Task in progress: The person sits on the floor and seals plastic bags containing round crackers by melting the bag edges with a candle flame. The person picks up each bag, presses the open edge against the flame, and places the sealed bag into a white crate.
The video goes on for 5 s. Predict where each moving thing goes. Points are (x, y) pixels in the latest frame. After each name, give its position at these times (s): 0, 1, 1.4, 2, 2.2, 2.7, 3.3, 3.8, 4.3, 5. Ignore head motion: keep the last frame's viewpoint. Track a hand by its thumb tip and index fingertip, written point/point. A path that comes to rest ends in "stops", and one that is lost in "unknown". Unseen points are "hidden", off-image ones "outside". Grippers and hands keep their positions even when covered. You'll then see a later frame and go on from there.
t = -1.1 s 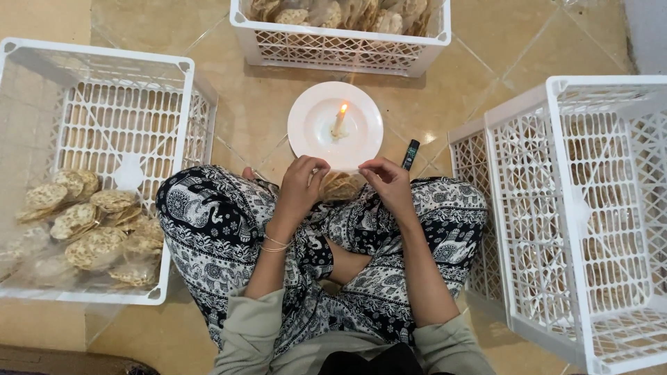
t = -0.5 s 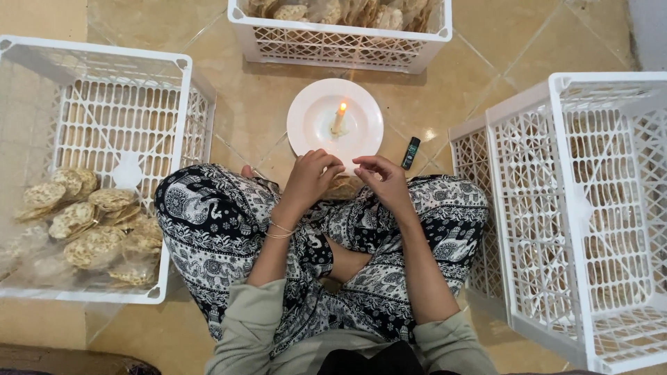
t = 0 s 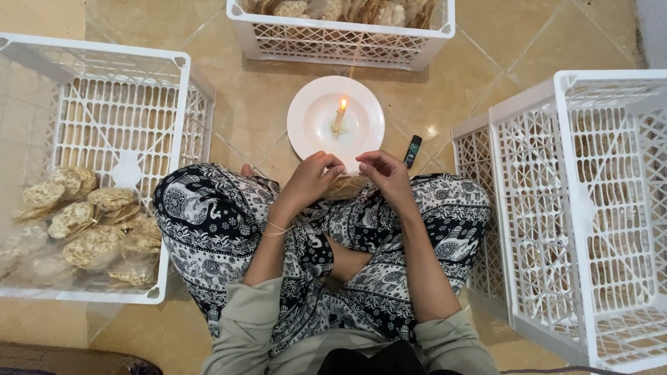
left hand: (342, 166)/(345, 167) (339, 165)/(343, 171) (344, 166)/(347, 173) (342, 170)/(340, 170) (343, 178)/(338, 173) (336, 168)/(335, 166) (338, 169)/(340, 162) (339, 164)/(327, 145) (346, 168)/(342, 165) (331, 160)/(334, 163)
right hand: (358, 165)/(357, 157) (361, 167)/(357, 159) (350, 176)/(346, 168) (348, 177)/(342, 171) (349, 173)/(345, 170) (351, 172)/(348, 155) (355, 167)/(363, 140) (353, 175)/(361, 137) (354, 175)/(369, 133) (373, 159)/(378, 138)

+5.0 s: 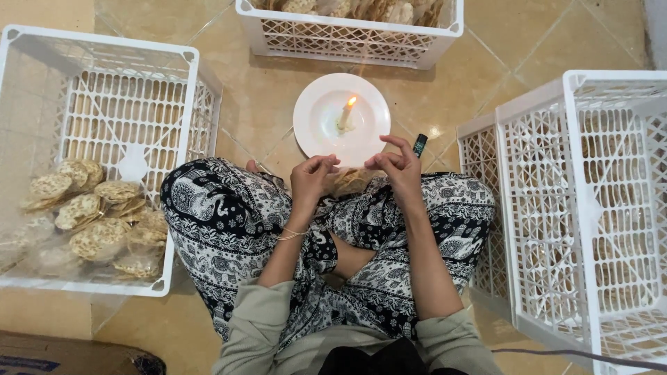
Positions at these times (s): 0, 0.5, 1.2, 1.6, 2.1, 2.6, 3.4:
left hand: (335, 157)/(338, 160) (326, 157)/(320, 149) (334, 168)/(331, 162) (333, 167)/(327, 166) (332, 167)/(331, 167) (345, 166)/(348, 163) (346, 160)/(349, 157)
right hand: (377, 156)/(382, 135) (364, 172)/(366, 155) (367, 167)/(370, 157) (366, 170)/(367, 166) (360, 169)/(360, 167) (358, 169)/(355, 169) (358, 179)/(355, 162)

